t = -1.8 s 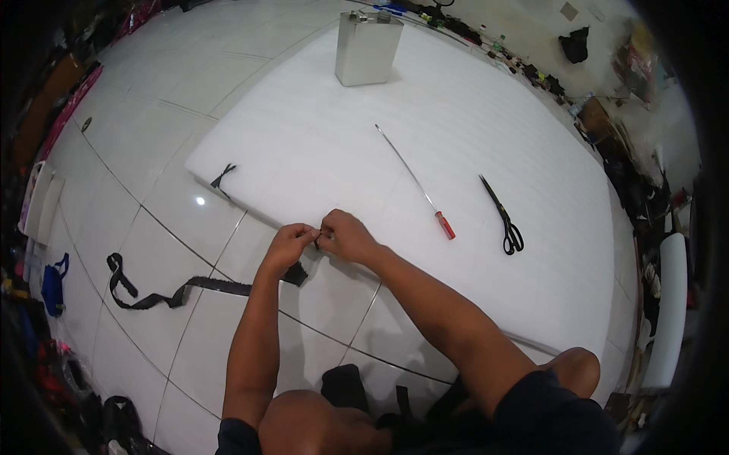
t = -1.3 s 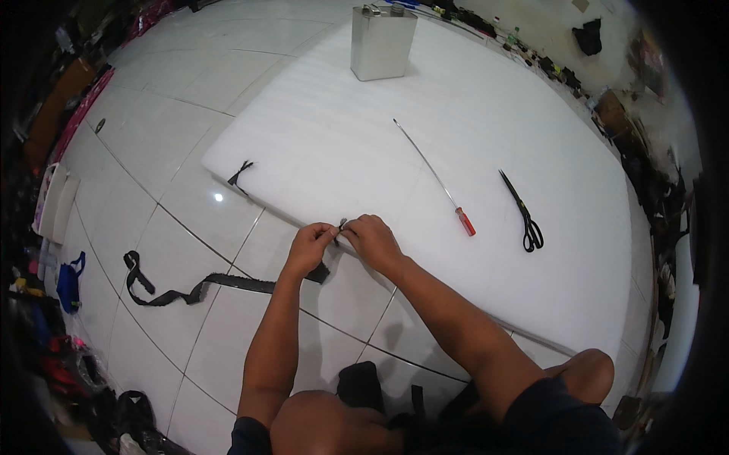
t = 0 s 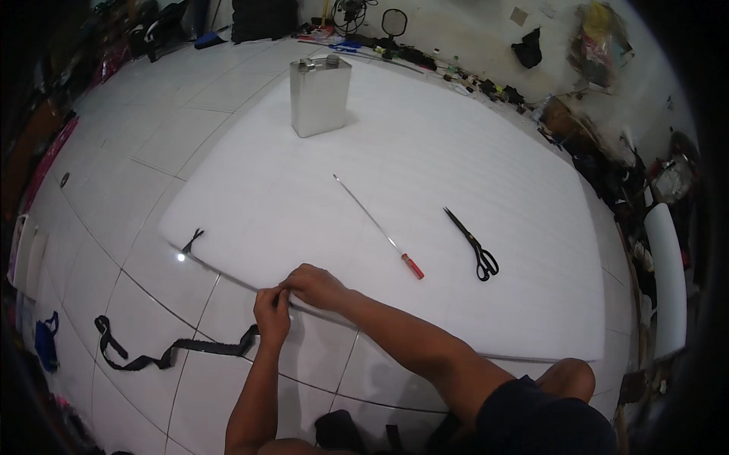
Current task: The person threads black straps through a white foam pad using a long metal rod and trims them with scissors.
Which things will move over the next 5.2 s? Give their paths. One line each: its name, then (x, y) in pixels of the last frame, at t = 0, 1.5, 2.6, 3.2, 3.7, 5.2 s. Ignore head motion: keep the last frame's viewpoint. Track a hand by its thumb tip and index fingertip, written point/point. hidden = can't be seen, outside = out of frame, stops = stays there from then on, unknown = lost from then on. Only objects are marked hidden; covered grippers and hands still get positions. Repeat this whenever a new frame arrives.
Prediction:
black scissors: (474, 245) (469, 240) (362, 288) (349, 283) (489, 219) (481, 238)
long black strap: (182, 344) (182, 346) (177, 348) (180, 346) (301, 330) (289, 351)
left hand: (284, 292)/(282, 293) (273, 301)/(271, 309) (266, 290)/(262, 297) (257, 281)/(257, 287) (365, 284)/(356, 293) (407, 313)/(391, 286)
right hand: (292, 291)/(283, 286) (476, 255)/(478, 246) (382, 321)/(401, 296) (373, 308)/(384, 288) (489, 242)/(502, 238) (463, 296)/(462, 273)

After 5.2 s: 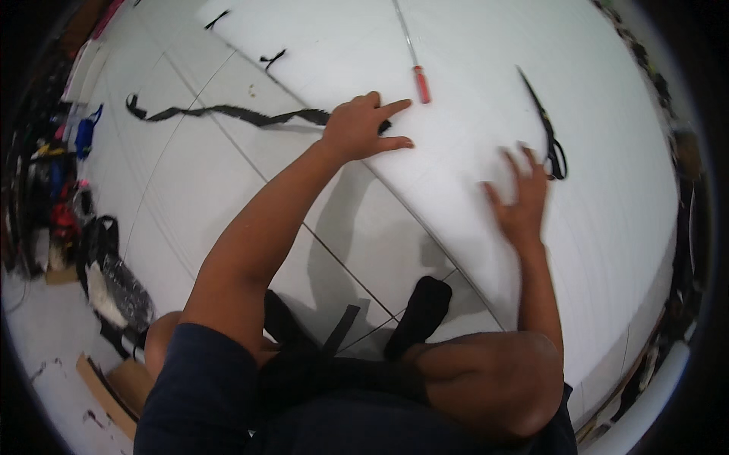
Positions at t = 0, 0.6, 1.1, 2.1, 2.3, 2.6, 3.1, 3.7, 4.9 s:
long metal rod with red handle: (409, 40) (409, 40) (409, 40) (421, 42) (479, 77) (480, 178) (483, 189) (407, 115) (423, 112)
long black strap: (245, 115) (236, 143) (244, 142) (249, 133) (259, 129) (258, 135) (261, 131) (259, 134) (247, 114)
left hand: (408, 146)/(407, 104) (371, 177)/(377, 174) (388, 147)/(376, 151) (379, 140)/(359, 148) (395, 140)/(365, 147) (392, 141)/(363, 148) (399, 141)/(368, 147) (386, 136)/(372, 149) (399, 122)/(362, 123)
right hand: (491, 181)/(505, 150) (380, 195)/(385, 152) (398, 129)/(401, 124) (442, 92)/(449, 83) (517, 144)/(521, 121) (551, 245)/(547, 216) (558, 251)/(548, 220) (458, 95)/(457, 104) (452, 108)/(466, 97)

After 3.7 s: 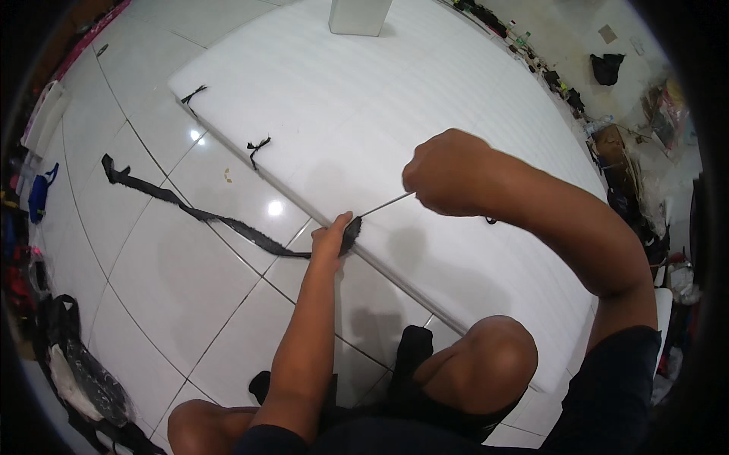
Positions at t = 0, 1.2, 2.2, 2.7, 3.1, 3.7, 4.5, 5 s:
long metal rod with red handle: (395, 200) (397, 195) (442, 176) stops
long black strap: (231, 224) (221, 204) (229, 206) (244, 220) (236, 217) (240, 218) (244, 224) (248, 221)
left hand: (348, 216)/(333, 229) (363, 203)/(322, 207) (345, 222)/(320, 217) (325, 248)/(322, 247) (324, 246)/(316, 238) (326, 224)/(324, 228) (328, 222)/(321, 221) (317, 213)/(312, 226)
right hand: (430, 181)/(427, 187) (418, 188)/(424, 178) (457, 225)/(459, 208) (331, 282)/(327, 281) (318, 236)/(312, 248) (338, 240)/(335, 235) (330, 203)/(333, 203) (318, 237)/(325, 225)

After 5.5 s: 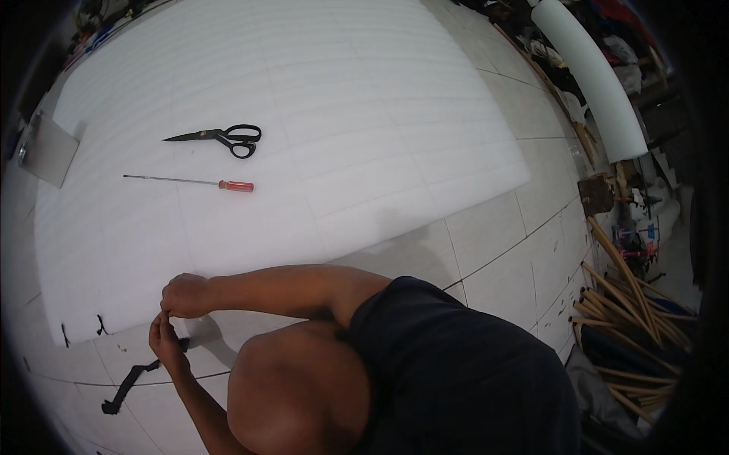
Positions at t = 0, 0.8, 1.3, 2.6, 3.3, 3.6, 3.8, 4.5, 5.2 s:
left hand: (162, 316)/(167, 313) (177, 309)/(174, 309) (179, 312)/(184, 312) (180, 304)/(179, 303) (178, 309)/(180, 314) (173, 303)/(178, 307) (176, 309)/(180, 304) (180, 309)/(182, 310) (175, 304)/(176, 306)
right hand: (173, 315)/(178, 310) (168, 305)/(166, 295) (171, 311)/(166, 314) (173, 294)/(169, 288) (183, 302)/(186, 296) (192, 306)/(193, 305) (187, 312)/(184, 311) (181, 306)/(175, 308) (180, 296)/(176, 293)

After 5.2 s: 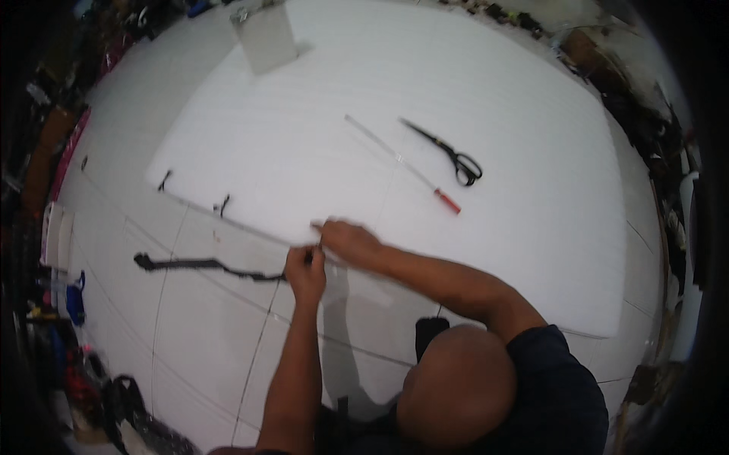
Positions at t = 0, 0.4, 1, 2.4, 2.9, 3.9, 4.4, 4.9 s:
black scissors: (448, 150) (448, 150) (450, 149) (466, 151) (463, 158) stops
long metal rod with red handle: (404, 163) (404, 163) (404, 163) (404, 163) (397, 156) (617, 266) (594, 253) (561, 372)
long black strap: (218, 265) (217, 269) (216, 267) (212, 262) (226, 309) (373, 360) (436, 330) (370, 350)
left hand: (318, 247)/(313, 248) (314, 246)/(315, 246) (302, 264)/(295, 271) (242, 278)/(244, 281) (314, 358)/(313, 353) (467, 303)/(452, 280) (478, 284)/(467, 258) (360, 349)/(336, 351)
right hand: (327, 244)/(325, 239) (327, 248)/(329, 244) (464, 170)/(471, 164) (471, 183)/(488, 180) (445, 201)/(453, 185) (603, 295)/(603, 296) (586, 281)/(589, 285) (557, 393)/(560, 390)

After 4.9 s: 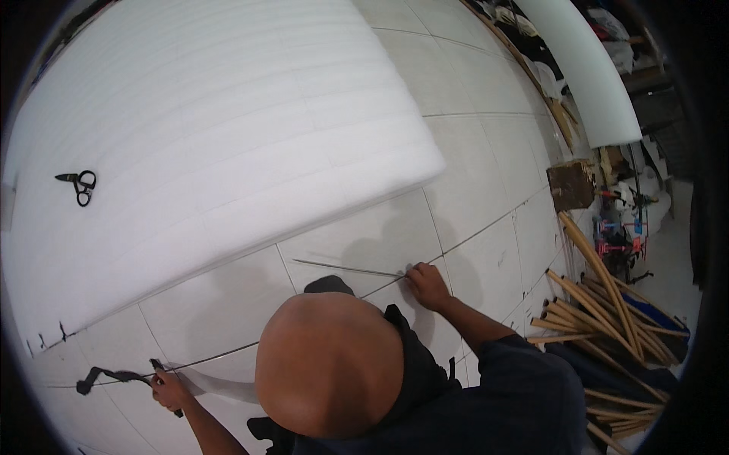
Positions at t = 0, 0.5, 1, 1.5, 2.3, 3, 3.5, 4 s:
large white foam pad: (199, 131) (193, 121) (199, 122) (199, 126) (200, 121) (192, 128) (194, 124) (189, 119)
left hand: (154, 368)/(150, 378) (114, 270)/(130, 269) (119, 268)/(134, 266) (119, 267)/(136, 266) (118, 267)/(137, 268) (123, 268)/(137, 263) stops
right hand: (404, 282)/(406, 276) (395, 164)/(389, 179) (399, 162)/(402, 181) (401, 161)/(394, 178) (400, 160)/(399, 172) (387, 164)/(389, 167) (388, 170)/(392, 177) (388, 172)/(395, 176)

